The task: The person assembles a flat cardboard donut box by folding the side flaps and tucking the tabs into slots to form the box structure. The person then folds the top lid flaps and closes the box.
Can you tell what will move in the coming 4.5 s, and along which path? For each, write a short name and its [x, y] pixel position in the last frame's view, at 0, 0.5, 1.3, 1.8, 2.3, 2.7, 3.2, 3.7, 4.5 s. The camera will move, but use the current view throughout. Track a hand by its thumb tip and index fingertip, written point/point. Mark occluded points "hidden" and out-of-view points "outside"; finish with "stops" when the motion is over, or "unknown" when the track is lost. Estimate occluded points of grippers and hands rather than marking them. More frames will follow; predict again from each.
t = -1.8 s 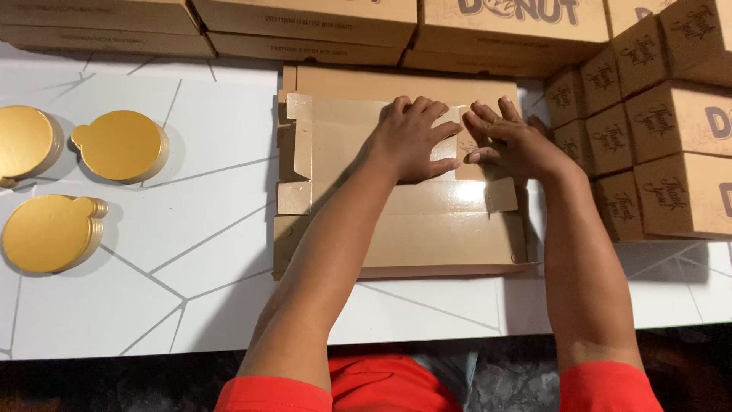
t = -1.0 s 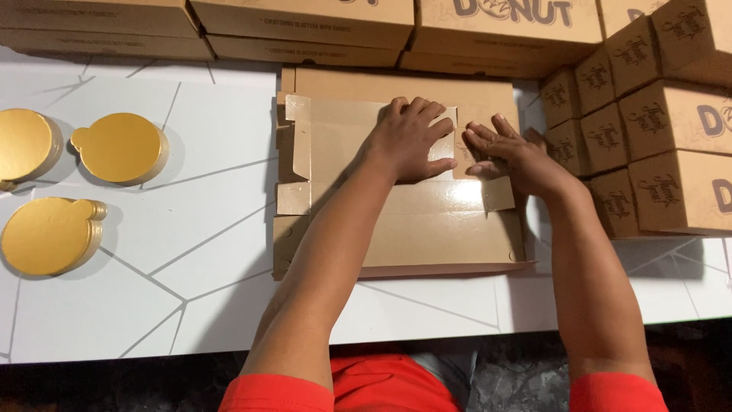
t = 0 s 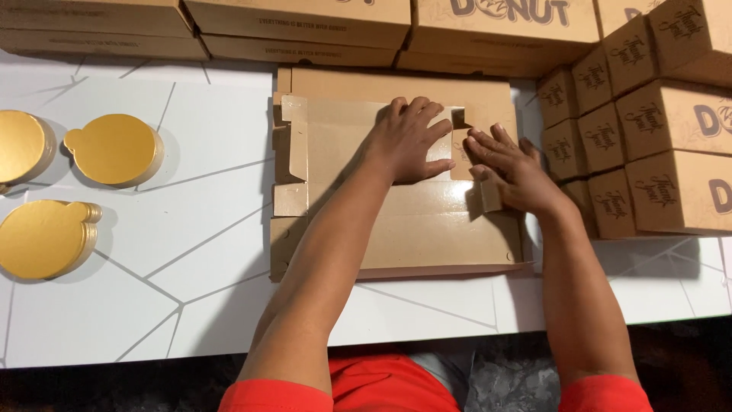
flat cardboard donut box blank: [396, 190] [381, 190] [379, 190] [378, 188] [378, 188] [378, 184] [383, 181] stops
left hand: [452, 161]/[443, 131] [459, 182]/[465, 118] [466, 192]/[462, 126] [465, 199]/[460, 127] [466, 197]/[459, 130] [462, 171]/[454, 121] [465, 167]/[460, 127] [465, 191]/[468, 170] [466, 196]/[466, 169]
right hand: [474, 172]/[465, 141] [463, 182]/[462, 143] [472, 187]/[464, 152] [470, 180]/[466, 146] [468, 186]/[467, 151] [462, 259]/[487, 190] [463, 254]/[528, 206] [495, 229]/[481, 208] [472, 206]/[467, 171]

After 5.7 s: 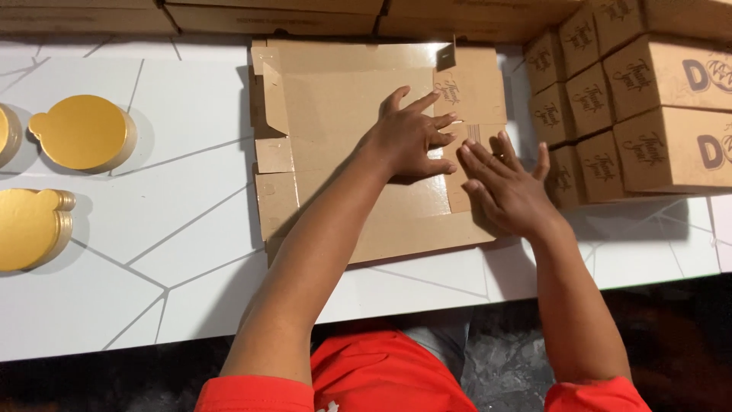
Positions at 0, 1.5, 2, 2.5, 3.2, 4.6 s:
flat cardboard donut box blank: [366, 153] [374, 154] [371, 156] [369, 156] [376, 155] [381, 151]
left hand: [454, 167]/[453, 141] [474, 194]/[458, 135] [466, 189]/[459, 128] [458, 191]/[458, 134] [235, 197]/[246, 155] [305, 213]/[300, 203]
right hand: [468, 184]/[461, 150] [482, 230]/[514, 204] [455, 242]/[470, 221] [460, 255]/[463, 222] [350, 227]/[351, 180] [332, 221]/[323, 193]

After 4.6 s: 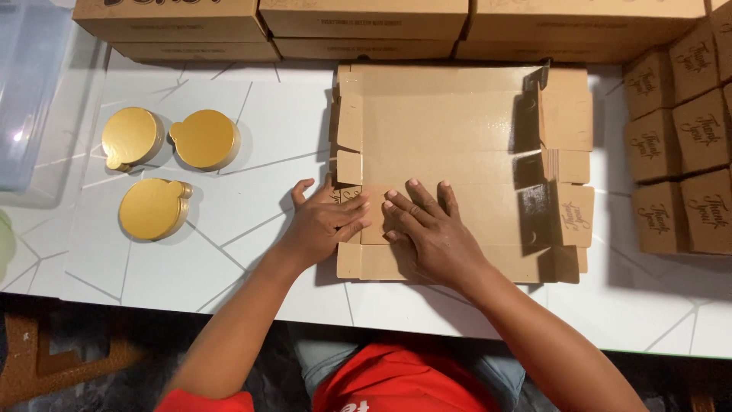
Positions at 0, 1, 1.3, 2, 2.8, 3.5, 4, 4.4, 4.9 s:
left hand: [367, 223]/[364, 214] [369, 212]/[361, 208] [365, 227]/[361, 218] [373, 261]/[367, 237] [377, 264]/[371, 227] [376, 257]/[372, 223] [374, 261]/[372, 228] [371, 249]/[371, 219] [368, 245]/[370, 219]
right hand: [389, 235]/[385, 207] [389, 234]/[385, 208] [389, 236]/[385, 208] [383, 250]/[385, 208] [383, 253]/[390, 218] stops

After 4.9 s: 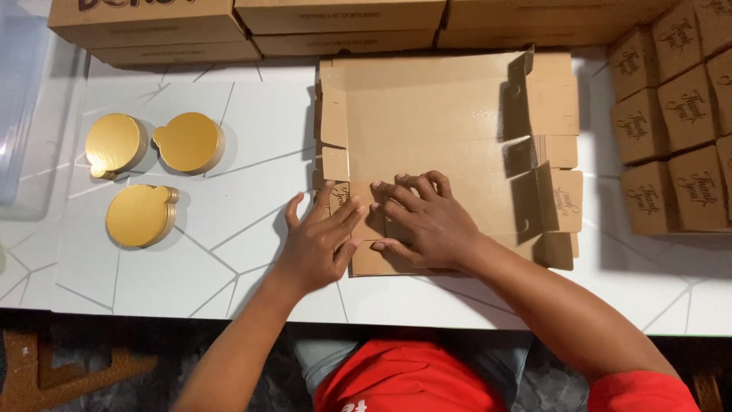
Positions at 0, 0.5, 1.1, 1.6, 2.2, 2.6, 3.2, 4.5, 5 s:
left hand: [360, 240]/[362, 214] [365, 259]/[362, 220] [367, 268]/[363, 229] [365, 268]/[363, 231] [363, 251]/[362, 221] [363, 260]/[366, 229] [361, 256]/[367, 233] [357, 208]/[363, 180] [351, 200]/[361, 181]

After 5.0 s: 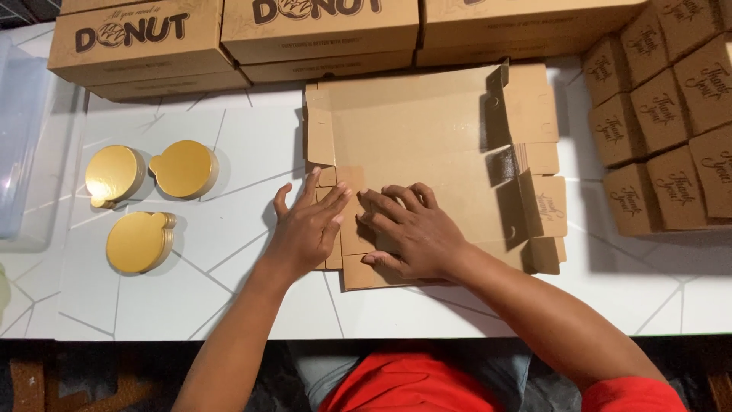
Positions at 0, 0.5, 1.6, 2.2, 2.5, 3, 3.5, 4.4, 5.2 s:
left hand: [339, 215]/[349, 196] [338, 211]/[349, 192] [346, 207]/[354, 187] [343, 190]/[349, 170] [347, 216]/[355, 194] [346, 215]/[355, 194] [345, 216]/[352, 196] [347, 193]/[339, 151] [339, 143]/[346, 128]
right hand: [364, 259]/[366, 221] [365, 260]/[364, 221] [366, 259]/[364, 220] [366, 260]/[361, 220] [366, 260]/[363, 220] [366, 259]/[363, 221] [366, 260]/[363, 221] [364, 262]/[365, 222] [352, 202]/[345, 170]

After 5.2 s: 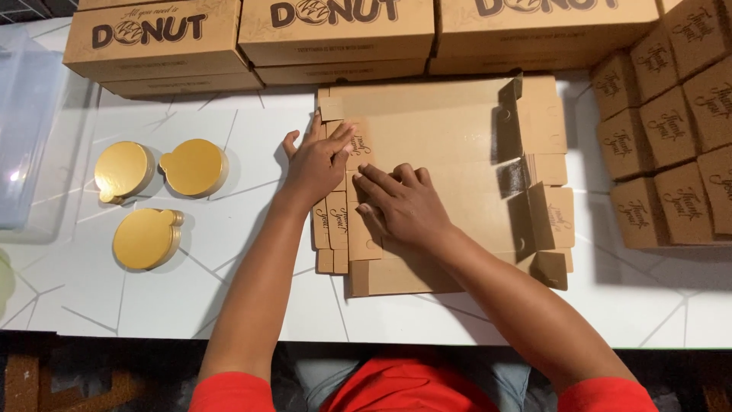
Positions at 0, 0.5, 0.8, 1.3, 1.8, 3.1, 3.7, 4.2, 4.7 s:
left hand: [348, 148]/[355, 133] [351, 142]/[356, 130] [353, 165]/[358, 148] [354, 171]/[362, 156] [348, 160]/[354, 142] [351, 164]/[357, 149] [352, 144]/[341, 133] [353, 134]/[309, 106] [356, 126]/[357, 106]
right hand: [361, 206]/[355, 175] [361, 205]/[358, 179] [361, 203]/[361, 179] [362, 204]/[361, 180] [363, 205]/[361, 182] stops

